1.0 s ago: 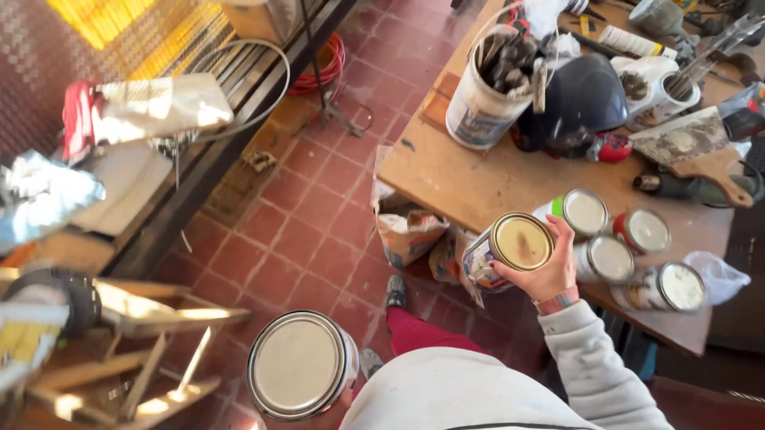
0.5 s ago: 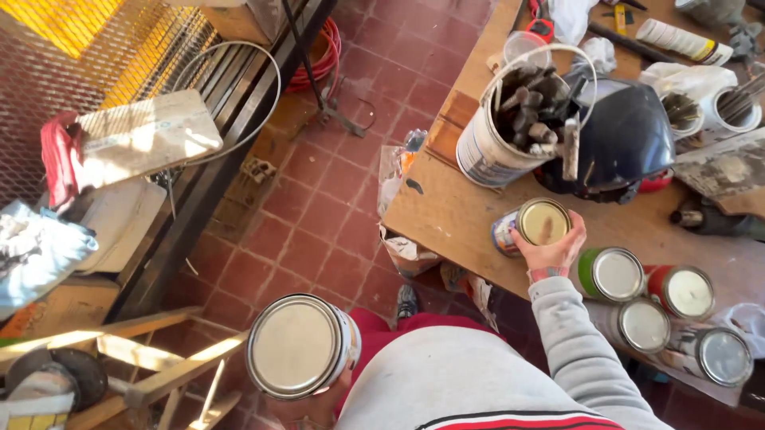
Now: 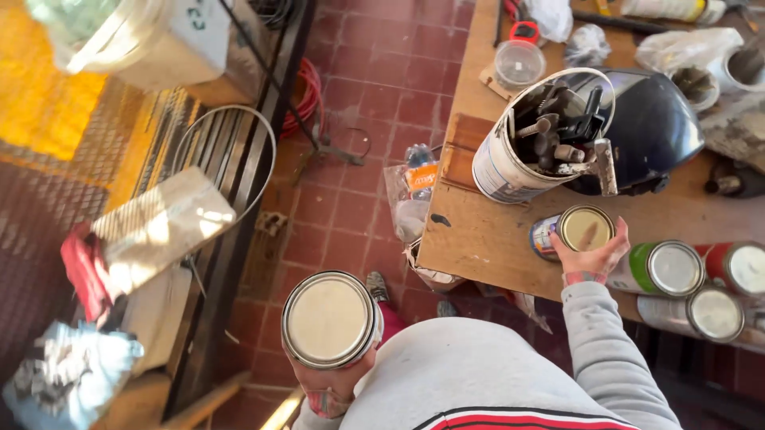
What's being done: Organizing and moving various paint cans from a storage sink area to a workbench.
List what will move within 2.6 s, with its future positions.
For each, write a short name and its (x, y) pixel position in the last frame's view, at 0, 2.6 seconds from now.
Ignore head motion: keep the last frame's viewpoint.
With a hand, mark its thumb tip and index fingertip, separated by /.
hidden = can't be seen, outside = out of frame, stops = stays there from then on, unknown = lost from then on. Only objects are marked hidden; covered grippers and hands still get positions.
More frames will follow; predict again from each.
dark multicolored paint can with gold lid: (574, 233) (581, 212)
white paint can with silver lid: (332, 321) (504, 229)
left hand: (372, 339)/(313, 286) (353, 279)/(348, 287)
right hand: (554, 233)/(624, 214) (484, 240)/(542, 210)

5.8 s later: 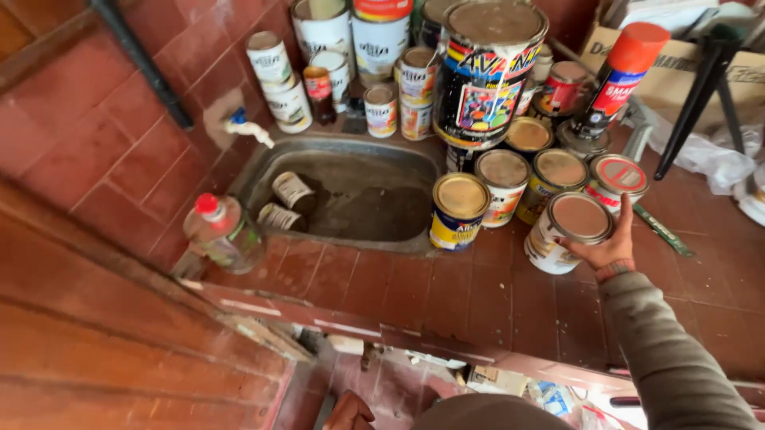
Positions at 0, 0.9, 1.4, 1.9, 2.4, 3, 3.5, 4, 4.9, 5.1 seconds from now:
white Fadepa paint can: (568, 232) (350, 310) (320, 329) (252, 379) (266, 389) (258, 409) (242, 412) (352, 380) outside outside
blue and yellow paint can with gold lid: (458, 211) (458, 211) (458, 211) (463, 208) (463, 208) (473, 258) (518, 347) outside hidden hidden
left hand: (360, 412)/(365, 418) (370, 353)/(331, 288) (313, 365)/(310, 307) outside/(242, 336) outside/(262, 350) (210, 409)/(254, 341) (230, 371)/(285, 324) (353, 352)/(399, 357) outside outside
right hand: (561, 241)/(630, 189) (366, 340)/(372, 241) (432, 246)/(471, 200) (447, 226)/(499, 199) (446, 227)/(493, 194) (472, 278)/(478, 236) (498, 371)/(542, 312) outside unknown

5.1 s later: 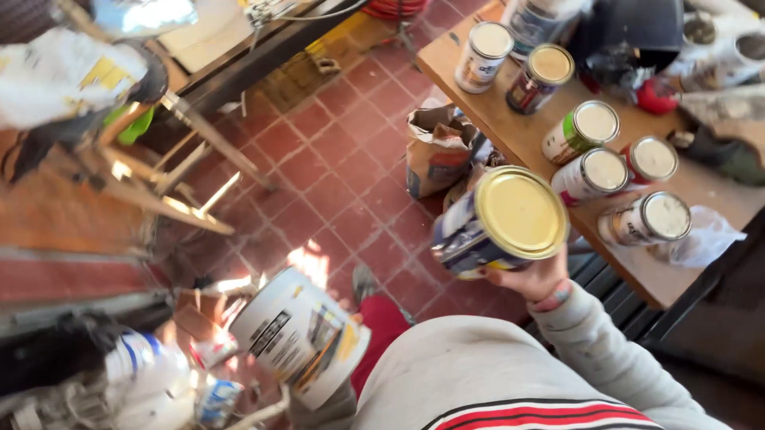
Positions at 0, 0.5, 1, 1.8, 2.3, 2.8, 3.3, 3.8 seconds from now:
white Fadepa paint can: (300, 338) (301, 127) (329, 38) outside outside outside outside outside
blue and yellow paint can with gold lid: (501, 222) (512, 136) (520, 110) (543, 89) (552, 77) stops
left hand: (277, 340)/(322, 291) (238, 109)/(313, 91) (249, 33)/(325, 46) outside outside outside outside outside
right hand: (485, 271)/(508, 200) (483, 164)/(531, 136) (495, 120)/(550, 119) (519, 94)/(562, 107) outside/(555, 16) outside outside (465, 8)/outside

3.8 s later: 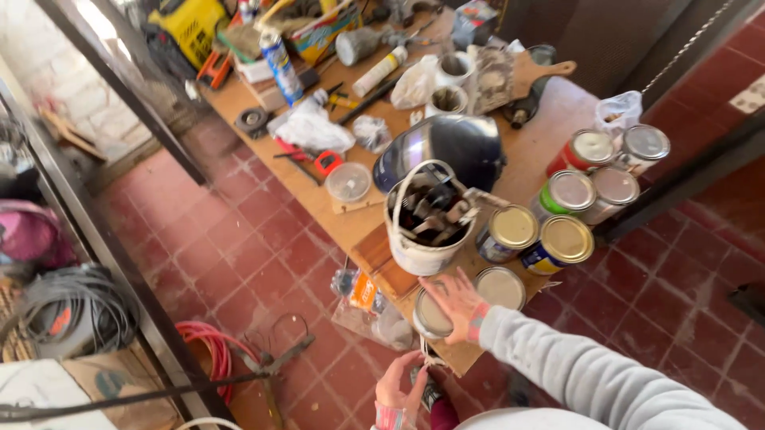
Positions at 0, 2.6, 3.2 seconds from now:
left hand: (423, 367)/(417, 348) outside outside
right hand: (448, 339)/(421, 274) outside outside

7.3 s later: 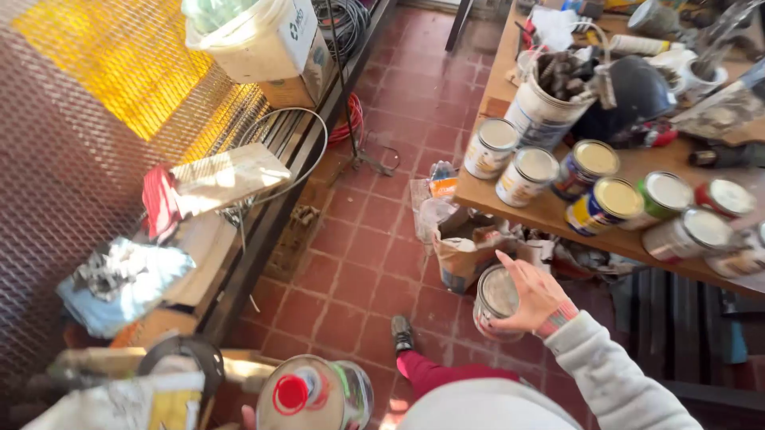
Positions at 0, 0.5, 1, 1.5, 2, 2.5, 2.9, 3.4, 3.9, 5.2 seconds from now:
clear bottle with red cap: hidden hidden hidden (387, 12) outside outside outside outside outside (543, 34)
white and orange paint can with dusty lid: (501, 302) (398, 175) (412, 111) (458, 88) (498, 55) (510, 65) (522, 68) (542, 63) (536, 75) (542, 75)
right hand: (491, 325)/(497, 249) (387, 175)/(393, 118) (395, 101)/(432, 55) (444, 73)/(487, 40) (484, 33)/(543, 6) (500, 40)/(553, 27) (513, 44)/(560, 32) (534, 38)/(580, 26) (527, 50)/(576, 40) (445, 155)/(449, 158)

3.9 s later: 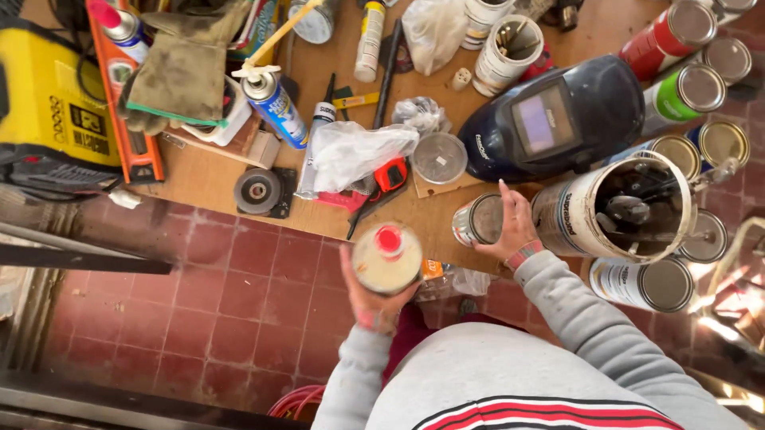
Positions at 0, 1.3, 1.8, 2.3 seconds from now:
clear bottle with red cap: (387, 257) (432, 215) hidden hidden
left hand: (421, 288)/(346, 247) (570, 356)/(565, 344) (751, 378)/(747, 385) outside
right hand: (474, 244)/(505, 180) outside outside outside

